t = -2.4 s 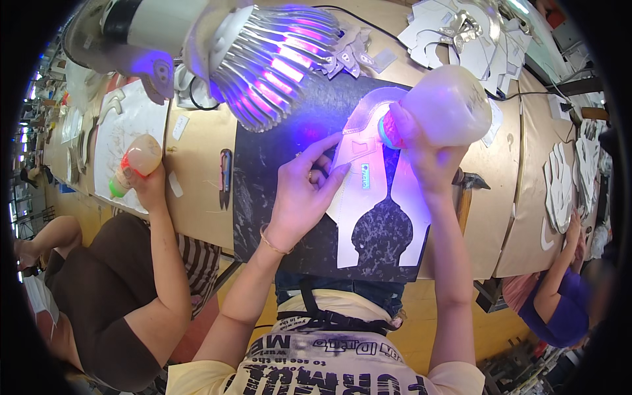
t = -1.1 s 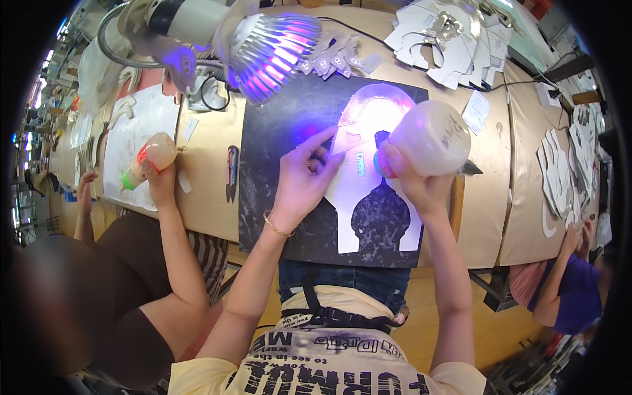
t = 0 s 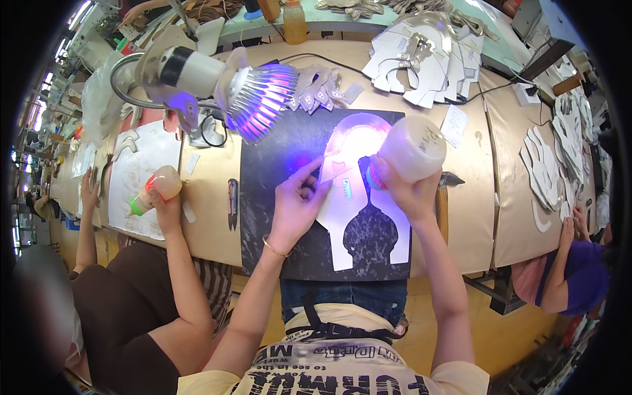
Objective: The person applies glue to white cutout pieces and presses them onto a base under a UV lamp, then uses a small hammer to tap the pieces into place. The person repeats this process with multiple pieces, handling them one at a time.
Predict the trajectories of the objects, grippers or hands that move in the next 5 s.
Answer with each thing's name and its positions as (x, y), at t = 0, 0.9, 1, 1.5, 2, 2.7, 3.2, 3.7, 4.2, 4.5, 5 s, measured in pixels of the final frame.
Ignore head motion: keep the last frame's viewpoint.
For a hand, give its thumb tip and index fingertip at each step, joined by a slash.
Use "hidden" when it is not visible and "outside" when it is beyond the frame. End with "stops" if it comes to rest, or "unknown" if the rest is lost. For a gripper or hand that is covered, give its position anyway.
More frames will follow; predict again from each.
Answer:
glue bottle with red label: (407, 154) (388, 129) (391, 123) (459, 148) (443, 148) (451, 140) stops
white shoe upper: (346, 183) (344, 185) (344, 184) (348, 188) (350, 191) (346, 200) (343, 204) (340, 190) (342, 195) (349, 170) (349, 170)
silver U-shaped eyelet piece: hidden hidden hidden hidden hidden hidden (351, 74) (377, 235) (340, 239) (362, 226) (359, 195)
left hand: (329, 185)/(320, 158) (326, 186)/(319, 159) (326, 187)/(319, 160) (327, 196)/(319, 167) (326, 204)/(322, 177) (323, 205)/(318, 180) (322, 215)/(318, 189) (380, 286)/(374, 203) (341, 249)/(347, 240) (356, 246)/(360, 230) (348, 204)/(345, 192)
right hand: (374, 161)/(384, 153) (356, 137)/(375, 121) (357, 131)/(371, 122) (443, 152)/(460, 123) (438, 166)/(447, 119) (305, 85)/(315, 77) (364, 63)/(358, 54) (383, 252)/(380, 233) (377, 174)/(377, 152) (372, 241)/(370, 221) (370, 195)/(372, 187)

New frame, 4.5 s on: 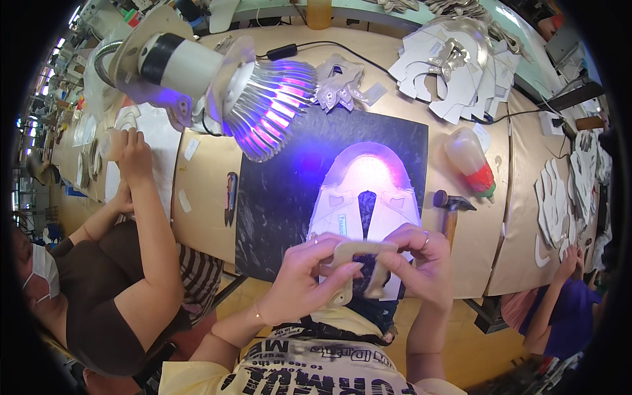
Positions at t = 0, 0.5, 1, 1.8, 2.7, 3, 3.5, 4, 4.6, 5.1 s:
white shoe upper: (348, 205) (348, 205) (348, 205) (348, 205) (348, 205) (348, 205) (348, 205) (368, 181) (347, 194) (329, 196)
silver U-shaped eyelet piece: (363, 249) (366, 208) (364, 199) (367, 195) (367, 193) (367, 194) (372, 194) (372, 195) (352, 214) (346, 214)
left hand: (355, 268)/(361, 251) (352, 216)/(351, 202) (348, 203)/(345, 192) (353, 195)/(351, 188) (351, 198)/(349, 193) (352, 198)/(350, 193) (360, 207)/(370, 189) (359, 209)/(359, 183) (344, 226)/(337, 196) (340, 233)/(340, 218)
right hand: (372, 267)/(373, 244) (377, 210)/(380, 201) (378, 198)/(381, 195) (379, 196)/(379, 193) (377, 193)/(383, 193) (377, 195)/(382, 194) (377, 193)/(382, 194) (396, 203)/(414, 194) (359, 246)/(360, 218) (357, 243)/(353, 214)

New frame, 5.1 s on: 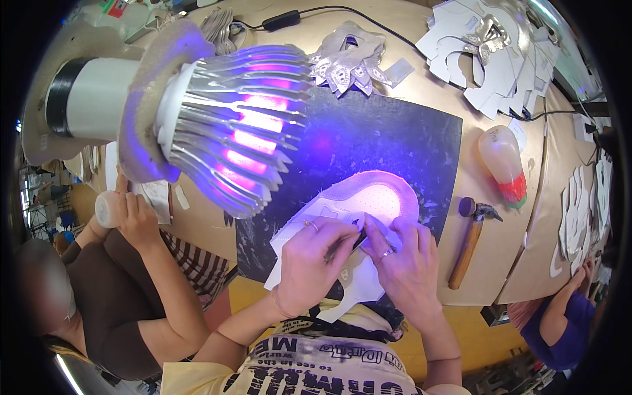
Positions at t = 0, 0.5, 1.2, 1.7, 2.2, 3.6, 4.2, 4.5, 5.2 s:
white shoe upper: (341, 205) (336, 209) (334, 214) (331, 224) (354, 202) stops
silver U-shaped eyelet piece: (359, 217) (363, 218) (361, 216) (360, 216) (393, 195) (385, 196) (384, 195) (382, 195) (378, 195)
left hand: (352, 240)/(353, 223) (359, 237)/(358, 218) (350, 251)/(348, 227) (356, 260)/(361, 238) (358, 245)/(370, 218) (365, 239)/(365, 203) (365, 246)/(370, 214) (363, 242)/(367, 209) (361, 239)/(364, 206)
right hand: (370, 248)/(368, 217) (365, 250)/(370, 219) (364, 251)/(371, 220) (373, 246)/(373, 214) (426, 170)/(436, 152) (409, 220)/(398, 191) (410, 219)/(391, 188) (408, 219)/(390, 189) (402, 222)/(382, 191)

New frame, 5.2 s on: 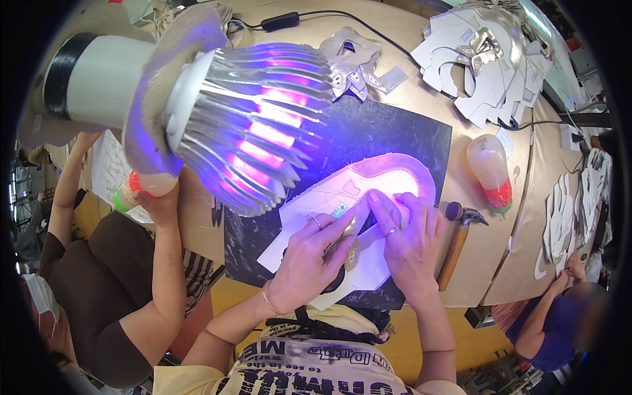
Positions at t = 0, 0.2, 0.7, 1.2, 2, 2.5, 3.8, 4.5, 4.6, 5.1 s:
white shoe upper: (342, 201) (342, 202) (341, 201) (342, 201) (340, 204) (339, 214) (344, 208) (349, 204) stops
silver U-shaped eyelet piece: (367, 198) (365, 199) (367, 198) (371, 196) (373, 195) (375, 199) (388, 198) (391, 195) stops
left hand: (350, 242)/(354, 209) (349, 241)/(351, 210) (346, 235)/(351, 212) (345, 233)/(351, 212) (329, 259)/(342, 238) (328, 260)/(345, 242) (334, 263)/(338, 238) (338, 260)/(343, 235) (335, 262)/(340, 237) (333, 263)/(338, 238)
right hand: (390, 225)/(372, 194) (389, 224)/(373, 192) (387, 224)/(373, 193) (386, 230)/(359, 208) (380, 231)/(361, 206) (384, 235)/(359, 213) (378, 249)/(354, 227) (368, 253)/(355, 233) (366, 255)/(355, 234) (361, 260)/(346, 239)

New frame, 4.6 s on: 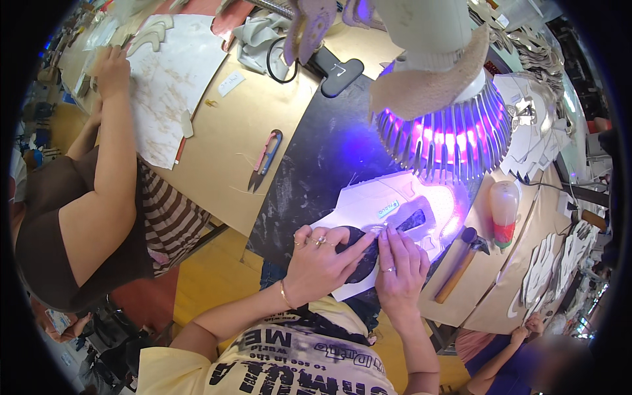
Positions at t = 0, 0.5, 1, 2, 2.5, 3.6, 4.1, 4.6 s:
white shoe upper: (385, 203) (385, 205) (386, 202) (387, 253) (392, 243) (395, 239) (403, 198) (401, 204)
silver U-shaped eyelet piece: (424, 206) (423, 208) (421, 203) (377, 225) (401, 207) (401, 207) (414, 167) (410, 172)
left hand: (356, 256)/(372, 233) (351, 257)/(368, 233) (356, 250)/(368, 224) (337, 286)/(340, 265) (363, 235)/(383, 201) (370, 221)/(383, 201) (386, 160)/(400, 140) (378, 178)/(387, 161)
right hand: (385, 256)/(383, 233) (379, 260)/(375, 236) (379, 252)/(377, 231) (438, 240)/(450, 225) (402, 244)/(404, 232) (404, 239)/(407, 227) (412, 199)/(415, 186) (410, 204)/(418, 190)

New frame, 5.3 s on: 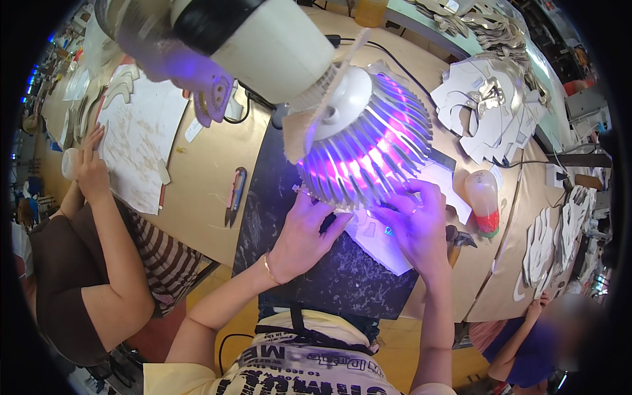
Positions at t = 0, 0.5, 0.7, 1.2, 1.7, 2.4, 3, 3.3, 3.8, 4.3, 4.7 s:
white shoe upper: (380, 232) (383, 225) (389, 227) (389, 232) (393, 252) (390, 215) (382, 208) (371, 208) (374, 246) stops
silver U-shaped eyelet piece: hidden hidden hidden hidden (385, 205) (368, 235) (371, 218) (370, 217) (370, 219) hidden hidden
left hand: (346, 216)/(349, 198) (351, 176)/(354, 172) (349, 184)/(353, 180) (351, 220)/(353, 197) (372, 255)/(378, 213) (371, 267)/(369, 226) (370, 268)/(367, 223) (369, 269)/(365, 225) (370, 265)/(364, 224) (370, 261)/(362, 219) (368, 259)/(361, 221)
right hand: (381, 214)/(384, 199) (391, 190)/(387, 161) (404, 194)/(406, 165) (402, 201)/(407, 172) (395, 216)/(407, 203) (382, 253)/(377, 241) (385, 219)/(392, 212) (382, 217)/(391, 212) (379, 218)/(387, 214) (378, 220)/(388, 219) (381, 221)/(394, 216)

